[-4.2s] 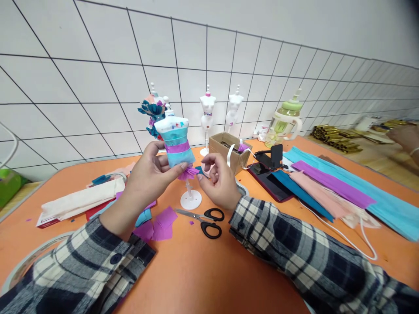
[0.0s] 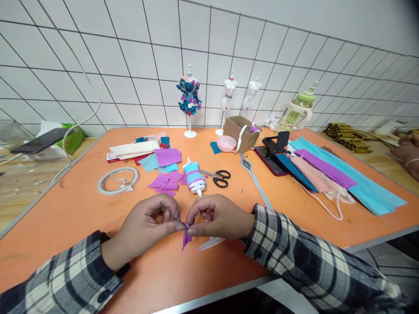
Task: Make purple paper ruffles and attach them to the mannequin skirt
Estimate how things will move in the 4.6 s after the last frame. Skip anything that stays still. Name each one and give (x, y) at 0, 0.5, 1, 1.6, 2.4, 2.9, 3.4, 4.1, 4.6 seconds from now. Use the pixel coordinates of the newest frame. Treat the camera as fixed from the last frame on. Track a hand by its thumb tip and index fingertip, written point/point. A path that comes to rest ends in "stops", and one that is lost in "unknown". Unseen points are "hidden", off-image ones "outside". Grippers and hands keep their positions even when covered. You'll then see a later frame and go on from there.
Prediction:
pleated purple paper ruffle: (186, 235) (190, 216) (187, 209) (193, 212) (189, 211) (189, 223) (200, 195) (199, 189) (200, 190)
left hand: (187, 224)/(173, 222) (189, 218)/(189, 213) (189, 215)/(191, 213) (191, 215)/(193, 216) (193, 218)/(193, 221) (194, 228)/(196, 233) (181, 192)/(188, 188) (189, 189)/(195, 186) (190, 190)/(197, 186)
right hand: (182, 239)/(186, 230) (185, 216)/(192, 213) (189, 212)/(193, 210) (192, 207)/(196, 207) (191, 207)/(193, 197) (187, 221)/(189, 217) (201, 191)/(201, 181) (202, 186)/(195, 189) (205, 187)/(197, 187)

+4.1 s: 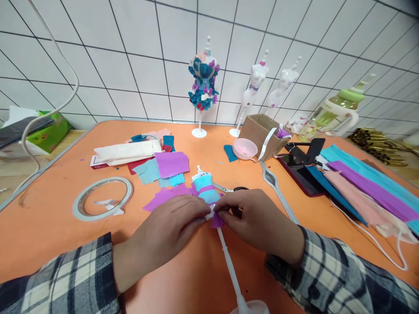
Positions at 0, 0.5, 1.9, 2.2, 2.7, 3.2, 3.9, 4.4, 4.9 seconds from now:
mannequin with blue paper dress and purple belt: (207, 192) (207, 192) (212, 192) (215, 194) (216, 195) (215, 195) (218, 196) (217, 195) (213, 204)
pleated purple paper ruffle: (217, 218) (219, 220) (222, 211) (222, 210) (222, 211) (222, 213) (223, 211) (226, 208) (214, 216)
left hand: (203, 218)/(211, 214) (204, 219)/(214, 214) (219, 217)/(218, 210) (212, 212)/(218, 211) (215, 214)/(219, 216) (218, 216)/(219, 215) (217, 215)/(227, 203) (213, 213)/(225, 207) (185, 193)/(187, 180)
right hand: (222, 214)/(212, 219) (224, 214)/(213, 214) (233, 212)/(228, 208) (231, 210)/(228, 207) (226, 211)/(222, 207) (225, 211)/(221, 206) (235, 199)/(232, 206) (230, 196)/(231, 200) (212, 238)/(226, 252)

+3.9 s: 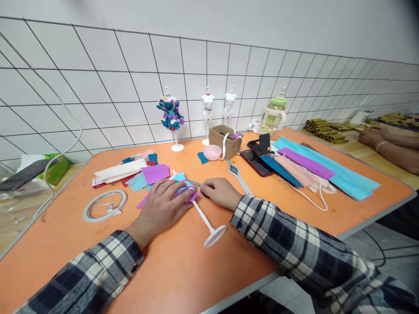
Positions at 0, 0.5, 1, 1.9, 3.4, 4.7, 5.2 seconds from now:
mannequin with blue paper dress and purple belt: (185, 187) (186, 186) (182, 192) (185, 157) (220, 140) (202, 137) (198, 137)
pleated purple paper ruffle: (192, 197) (194, 195) (186, 202) (192, 182) (213, 164) (198, 154) hidden
flat purple paper square: hidden hidden (160, 195) (167, 192) (173, 189) (153, 214) (154, 215)
left hand: (189, 201)/(193, 190) (186, 200)/(192, 194) (163, 189)/(165, 181) (175, 192)/(174, 180) (185, 203)/(185, 187) (153, 213)/(161, 211) (152, 213)/(160, 211)
right hand: (202, 189)/(202, 194) (200, 187)/(202, 192) (184, 215)/(198, 225) (190, 194)/(193, 200) (202, 177)/(205, 184) (198, 162)/(200, 161) (197, 163)/(199, 167)

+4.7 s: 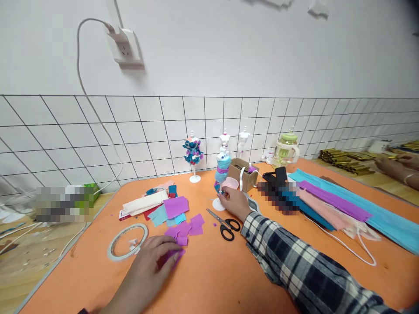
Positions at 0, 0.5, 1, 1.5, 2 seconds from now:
flat purple paper square: (177, 253) (177, 255) (178, 254) (175, 254) (170, 259)
left hand: (177, 252)/(184, 250) (176, 252)/(183, 250) (176, 251)/(183, 249) (176, 255)/(182, 244) (172, 247)/(174, 248)
right hand: (218, 195)/(220, 193) (217, 196)/(219, 200) (217, 197)/(218, 199) (232, 197)/(227, 191) (233, 208)/(227, 204)

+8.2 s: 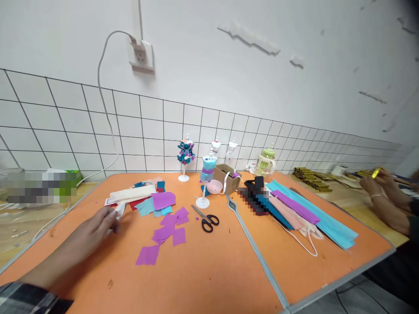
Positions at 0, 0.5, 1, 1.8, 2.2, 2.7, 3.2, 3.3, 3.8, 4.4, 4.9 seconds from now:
white tape roll: (118, 212) (155, 211) (172, 228) (157, 223) (166, 230) (170, 234) (166, 233) (167, 233) (167, 233) (164, 224) (168, 222)
left hand: (116, 210)/(111, 228) (154, 211)/(152, 219) (157, 243)/(174, 222) (168, 236)/(170, 212) (171, 249)/(175, 220) (172, 256)/(181, 225) (174, 246)/(178, 243) (174, 246)/(178, 242) (175, 247)/(179, 239) (174, 245)/(176, 232) (161, 242)/(180, 224)

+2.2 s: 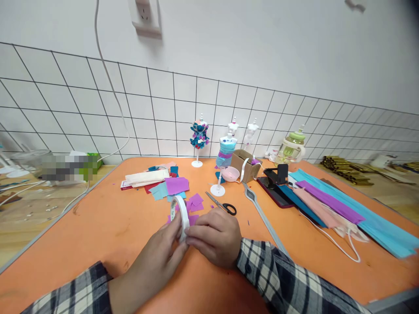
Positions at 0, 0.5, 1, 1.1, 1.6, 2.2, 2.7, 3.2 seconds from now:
white tape roll: (179, 218) (184, 223) (180, 221) (180, 221) (181, 222) (178, 212) (181, 209) (182, 210)
left hand: (185, 238)/(189, 207) (187, 246)/(196, 214) (189, 236)/(193, 232) (188, 235)/(193, 230) (190, 236)/(193, 227) (188, 235)/(190, 221) (175, 229)/(195, 212) (180, 229)/(195, 212)
right hand: (188, 239)/(185, 234) (194, 249)/(189, 248) (207, 224)/(201, 221) (202, 232)/(195, 222) (193, 235)/(191, 234) (205, 220)/(202, 225) (205, 209)/(208, 223) (202, 220)/(197, 221)

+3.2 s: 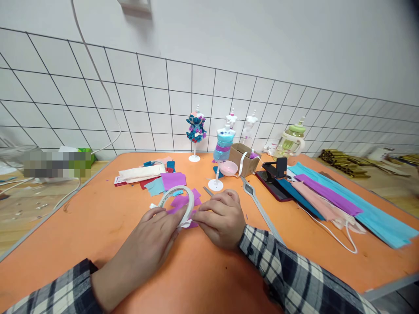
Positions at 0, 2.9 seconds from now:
white tape roll: (177, 206) (129, 194)
left hand: (175, 225)/(191, 207) (127, 206)/(139, 204)
right hand: (198, 216)/(193, 217) (226, 200)/(224, 202)

